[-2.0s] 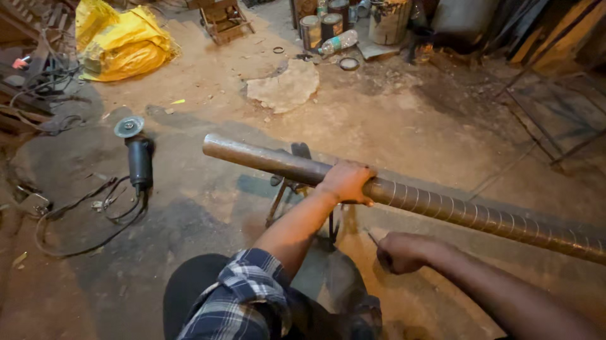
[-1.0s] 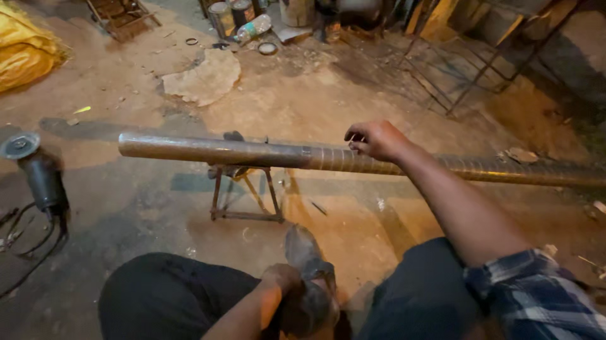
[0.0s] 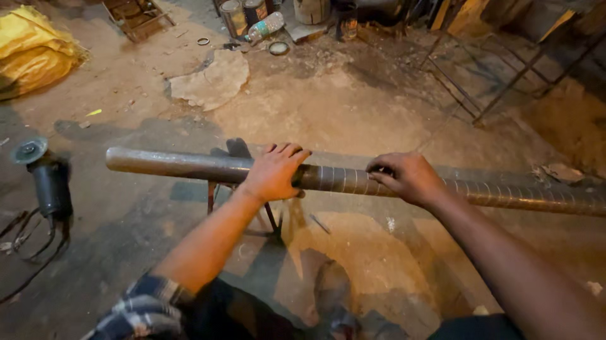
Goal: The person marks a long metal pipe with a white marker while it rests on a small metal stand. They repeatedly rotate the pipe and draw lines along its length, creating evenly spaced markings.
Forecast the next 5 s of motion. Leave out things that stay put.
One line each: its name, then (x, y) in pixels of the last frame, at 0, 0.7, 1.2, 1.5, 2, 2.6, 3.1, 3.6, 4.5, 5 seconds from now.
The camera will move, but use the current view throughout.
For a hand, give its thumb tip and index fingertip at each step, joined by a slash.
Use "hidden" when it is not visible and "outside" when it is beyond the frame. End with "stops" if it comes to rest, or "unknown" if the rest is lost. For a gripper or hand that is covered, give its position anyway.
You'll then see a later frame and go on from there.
long metal pipe with white ring marks: (355, 181) (343, 179) (343, 179) (353, 180) (361, 181) (336, 180) (336, 180) (336, 180) (346, 177) (344, 178)
small white chalk marker: (381, 170) (385, 180) (377, 177) (385, 173) (386, 176) (338, 195) (325, 215) (317, 218) (315, 160) hidden
left hand: (301, 196)/(309, 154) (301, 196)/(302, 165) (301, 195)/(303, 166) (301, 193)/(300, 166) (301, 192)/(307, 153) (329, 223)/(326, 208) (321, 223)/(318, 219) (314, 224)/(316, 221) (201, 166)/(205, 156) (204, 169)/(206, 158)
right hand: (372, 177)/(371, 169) (385, 182)/(384, 174) (380, 178)/(380, 170) (383, 178)/(381, 169) (388, 180)/(388, 171) (344, 199)/(339, 192) (333, 215)/(326, 208) (324, 216)/(319, 213) (313, 158)/(315, 156) (314, 160)/(316, 156)

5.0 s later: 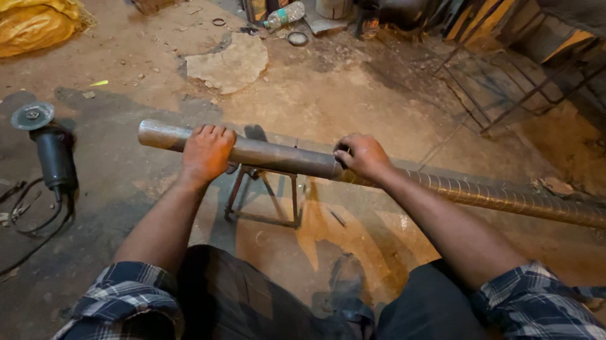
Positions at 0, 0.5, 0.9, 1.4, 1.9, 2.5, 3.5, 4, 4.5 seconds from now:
long metal pipe with white ring marks: (367, 175) (366, 175) (371, 174) (383, 178) stops
left hand: (225, 153)/(228, 142) (222, 151)/(229, 141) (219, 157)/(225, 149) (218, 144)/(221, 140) (211, 154)/(220, 146) (213, 152)/(221, 144) (216, 148)/(225, 137) (208, 152)/(216, 148) (216, 144)/(221, 137)

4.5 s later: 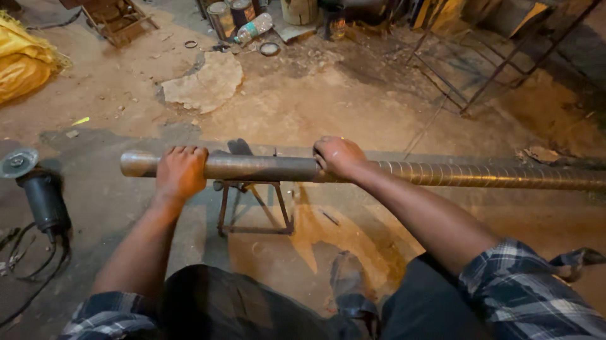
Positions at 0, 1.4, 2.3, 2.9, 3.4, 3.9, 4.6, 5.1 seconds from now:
left hand: (200, 164)/(205, 156) (199, 167)/(206, 155) (201, 185)/(219, 146) (315, 162)/(314, 148) (315, 169)/(313, 162) (304, 182)/(302, 169) (306, 188)/(307, 161) (304, 194)/(306, 159)
right hand: (316, 158)/(318, 155) (318, 161)/(319, 157) (369, 165)/(369, 160) (339, 206)/(337, 205) (339, 201)/(336, 190) (340, 206)/(333, 190) (337, 196)/(335, 165) (339, 202)/(341, 197)

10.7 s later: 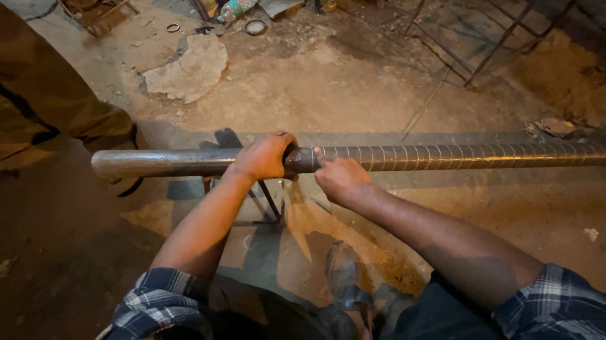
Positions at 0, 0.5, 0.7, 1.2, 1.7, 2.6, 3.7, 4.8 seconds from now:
right hand: (333, 184)/(333, 184) (335, 182)/(332, 180) (333, 182)/(329, 174) (343, 155)/(344, 156) (403, 129)/(403, 124) (401, 131)/(402, 128) (407, 134)/(407, 128) (413, 133)/(414, 130)

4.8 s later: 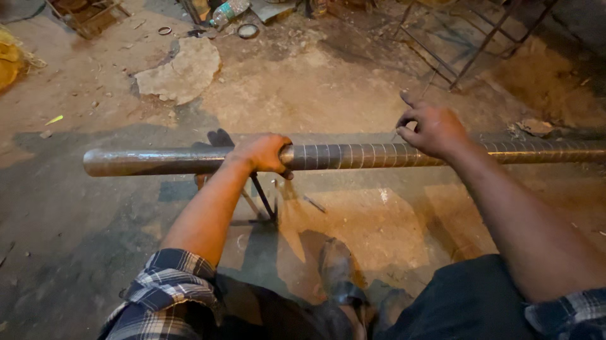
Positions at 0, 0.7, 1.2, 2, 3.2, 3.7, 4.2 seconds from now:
long metal pipe with white ring marks: (345, 157) (346, 156) (347, 156) (350, 156) (375, 156) (379, 187) (343, 189)
small white chalk marker: (396, 133) (377, 180) (358, 227) hidden hidden hidden hidden
left hand: (289, 179)/(286, 154) (213, 176)/(218, 121) (139, 170)/(146, 151) (137, 171)/(146, 158) (220, 182)/(227, 158) (217, 200)/(223, 183) (184, 231)/(199, 171)
right hand: (402, 133)/(403, 129) (394, 173)/(387, 167) (353, 278)/(355, 274) (349, 273)/(346, 270) (330, 272)/(323, 262) (325, 269)/(321, 258) (348, 261)/(349, 255)

